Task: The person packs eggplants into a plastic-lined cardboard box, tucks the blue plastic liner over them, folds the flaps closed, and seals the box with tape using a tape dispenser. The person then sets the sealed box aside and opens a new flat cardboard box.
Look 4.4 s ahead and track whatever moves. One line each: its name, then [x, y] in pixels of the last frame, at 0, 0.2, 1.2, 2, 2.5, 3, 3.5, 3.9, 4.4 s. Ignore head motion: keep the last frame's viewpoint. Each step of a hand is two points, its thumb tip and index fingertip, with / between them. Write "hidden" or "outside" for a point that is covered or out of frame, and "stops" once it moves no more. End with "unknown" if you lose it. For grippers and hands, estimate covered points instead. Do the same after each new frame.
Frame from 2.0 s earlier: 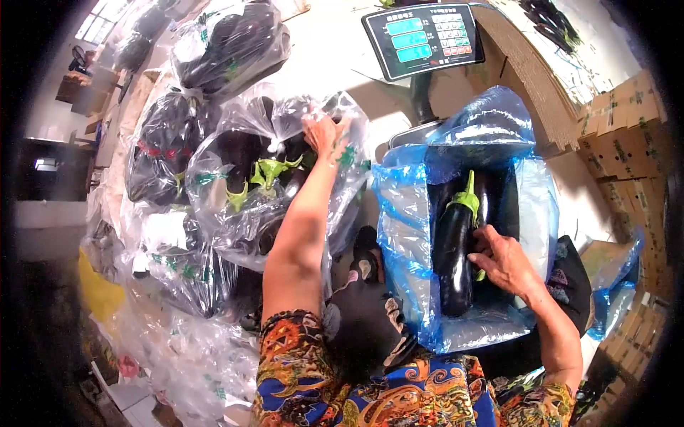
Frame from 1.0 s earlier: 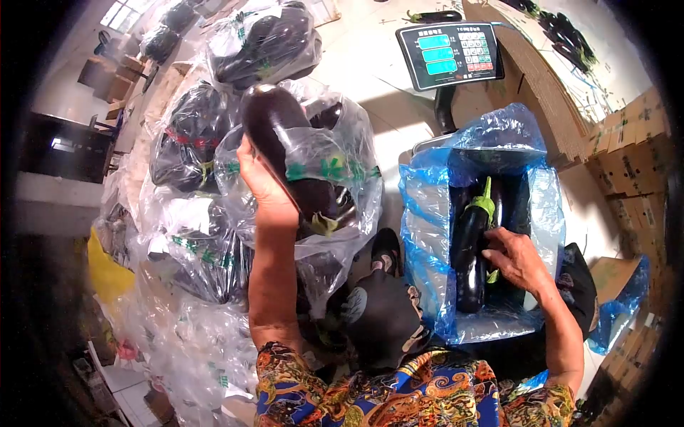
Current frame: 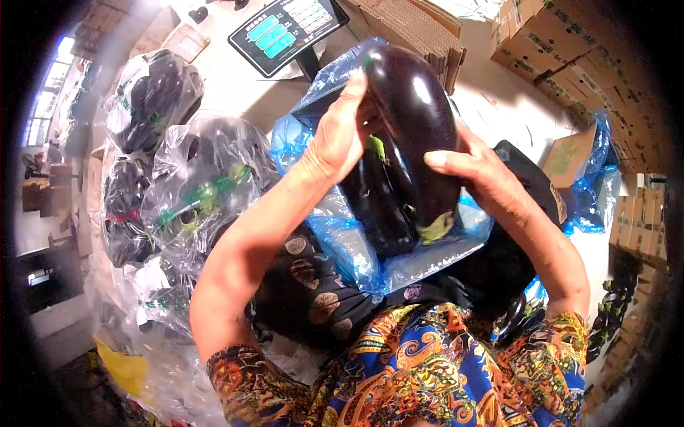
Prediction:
large eggplant with yellow scar: [417, 133] [427, 151] [386, 148] [363, 146] [372, 148] [364, 151] [251, 183] [294, 309] [289, 295]
long eggplant with green stem: [379, 201] [380, 200] [379, 206] hidden hidden hidden [383, 189] [397, 189] [386, 192]
left hand: [354, 73]/[393, 82] [373, 152]/[365, 143] [362, 158]/[356, 135] [354, 147]/[357, 105] [367, 133]/[371, 105] [359, 138]/[362, 105] [264, 215]/[231, 156] [303, 324]/[277, 298] [299, 298]/[275, 297]
right hand: [430, 158]/[412, 118] [430, 163]/[425, 141] [397, 189]/[414, 136] [408, 169]/[403, 151] [419, 194]/[404, 162] [416, 200]/[411, 172] [402, 195]/[403, 165] [394, 203]/[401, 161] [384, 185]/[383, 172]

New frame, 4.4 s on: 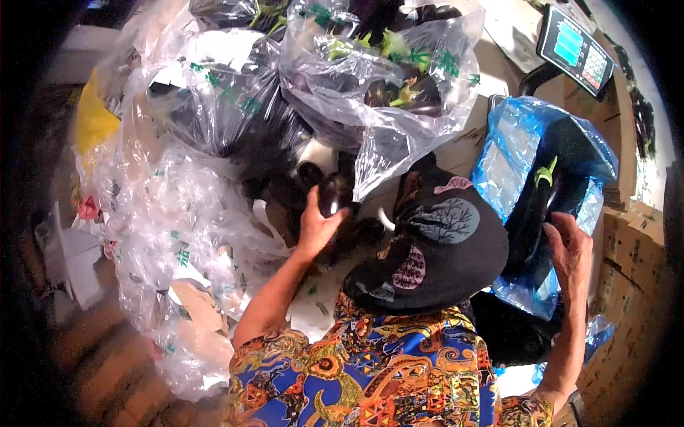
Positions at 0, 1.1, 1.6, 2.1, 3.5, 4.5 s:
smooth dark purple eggplant: hidden [437, 79] [424, 83] [430, 35] [575, 211] [562, 203]
open clear plastic bag of eggplants: [379, 75] [392, 64] [389, 53] [394, 58] [423, 53] [423, 53]
left hand: [345, 211]/[318, 186] [385, 163]/[393, 159] [446, 96]/[443, 71] [419, 16]/[431, 5] [523, 218]/[550, 221] [538, 209]/[560, 211]
right hand: [550, 227]/[554, 217] [474, 163]/[474, 162] [474, 167]/[463, 138] [471, 177]/[464, 162] [572, 225]/[566, 216] [559, 215]/[560, 214]

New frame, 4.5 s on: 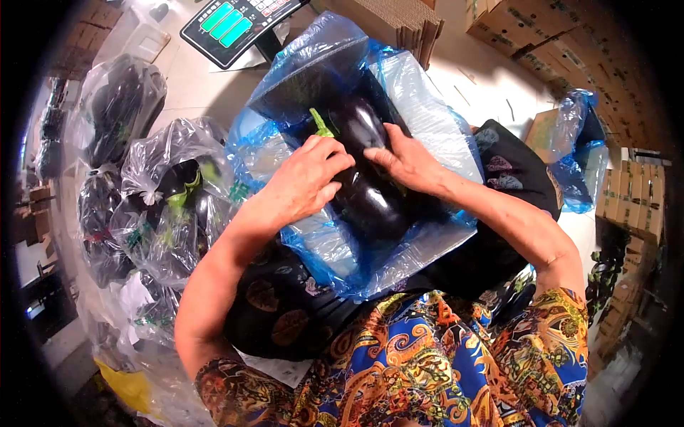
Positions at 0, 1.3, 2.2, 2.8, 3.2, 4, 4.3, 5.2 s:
smooth dark purple eggplant: [362, 133] [376, 154] [402, 184] [402, 182] [408, 193] [400, 183] stops
long eggplant with green stem: [364, 192] [357, 211] [363, 193] stops
blue plastic liner bag: [355, 162] [355, 162] [355, 162] [355, 162] [355, 162] [353, 164] [358, 168] [352, 186]
left hand: [335, 186]/[352, 158] [391, 138]/[353, 108] [349, 229]/[384, 185] [340, 229]/[373, 179] [340, 229]/[371, 178] [274, 132]/[246, 96] [247, 118]/[244, 111] [242, 135]/[243, 122]
right hand: [367, 151]/[383, 132] [391, 255]/[403, 227] [402, 202]/[404, 175] [404, 177]/[398, 148] [376, 161]/[375, 135] [388, 74]/[384, 36] [379, 64]/[374, 50] [436, 185]/[439, 182]

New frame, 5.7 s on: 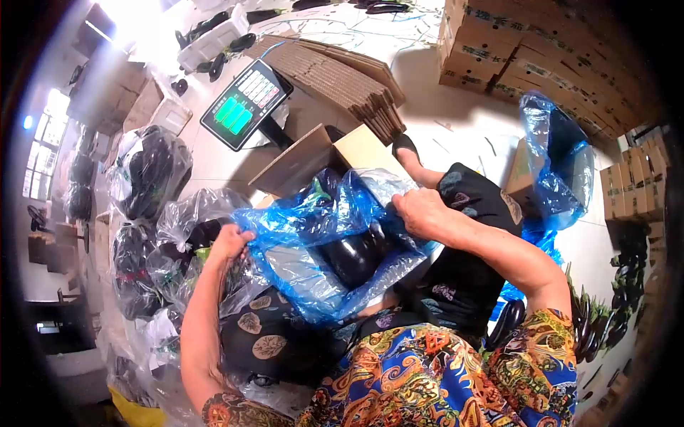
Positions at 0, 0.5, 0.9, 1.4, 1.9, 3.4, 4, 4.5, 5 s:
blue plastic liner bag: [333, 237] [355, 236] [342, 241] [338, 252] [320, 248] [346, 230] [354, 239] [348, 226] [346, 225]
left hand: [250, 232]/[246, 237] [360, 291]/[342, 283] [331, 310]/[325, 307] [339, 313]/[338, 320] [323, 289]/[324, 311] [374, 206]/[368, 205] [340, 188]/[341, 175] [318, 191]/[319, 188] [327, 206]/[324, 198]
right hand: [403, 213]/[405, 206] [407, 239]/[414, 213] [422, 225]/[419, 231] [405, 278]/[401, 287] [421, 261]/[422, 244] [332, 186]/[324, 183] [334, 218]/[329, 210] [366, 239]/[371, 233] [346, 213]/[343, 206]

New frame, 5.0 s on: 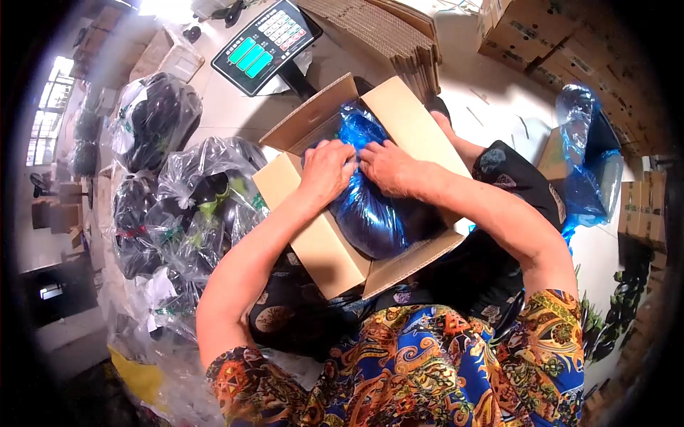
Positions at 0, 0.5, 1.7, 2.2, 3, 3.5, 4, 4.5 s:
blue plastic liner bag: [370, 190] [371, 189] [364, 204] [371, 201] [363, 199] [364, 198] [351, 199] [351, 199]
left hand: [352, 167]/[349, 158] [340, 135]/[343, 123] [348, 187]/[348, 152] [340, 175]/[346, 139] [332, 169]/[341, 135] [341, 172]/[343, 139] [344, 178]/[351, 146] [344, 178]/[351, 147]
right hand: [372, 178]/[368, 169] [344, 160]/[349, 147] [380, 226]/[387, 188] [341, 227]/[371, 190] [343, 220]/[372, 166] [344, 218]/[366, 168] [405, 274]/[415, 259] [380, 220]/[399, 206]

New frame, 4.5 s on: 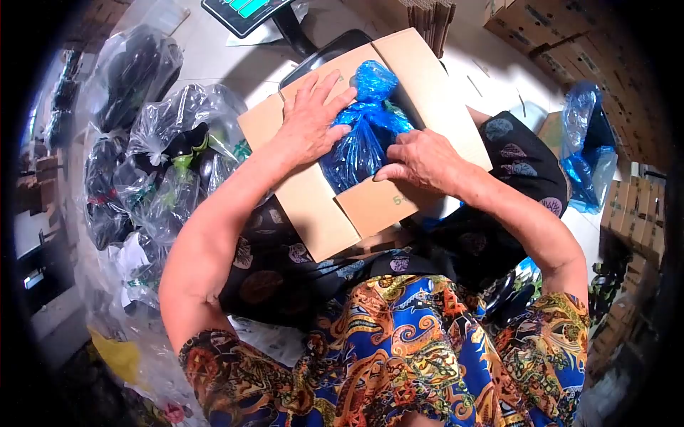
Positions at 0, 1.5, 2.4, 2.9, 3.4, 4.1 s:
blue plastic liner bag: [366, 137] [373, 114] [330, 129] [312, 171] [355, 182] [335, 183]
left hand: [341, 128]/[353, 94] [327, 116]/[324, 93] [282, 127]/[280, 104] [333, 247]/[345, 233] [346, 284]/[347, 264] [307, 142]/[302, 130]
right hand: [382, 176]/[402, 162] [373, 109]/[355, 109] [356, 99]/[317, 61] [438, 195]/[428, 185] [446, 222]/[440, 217] [489, 226]/[495, 217]

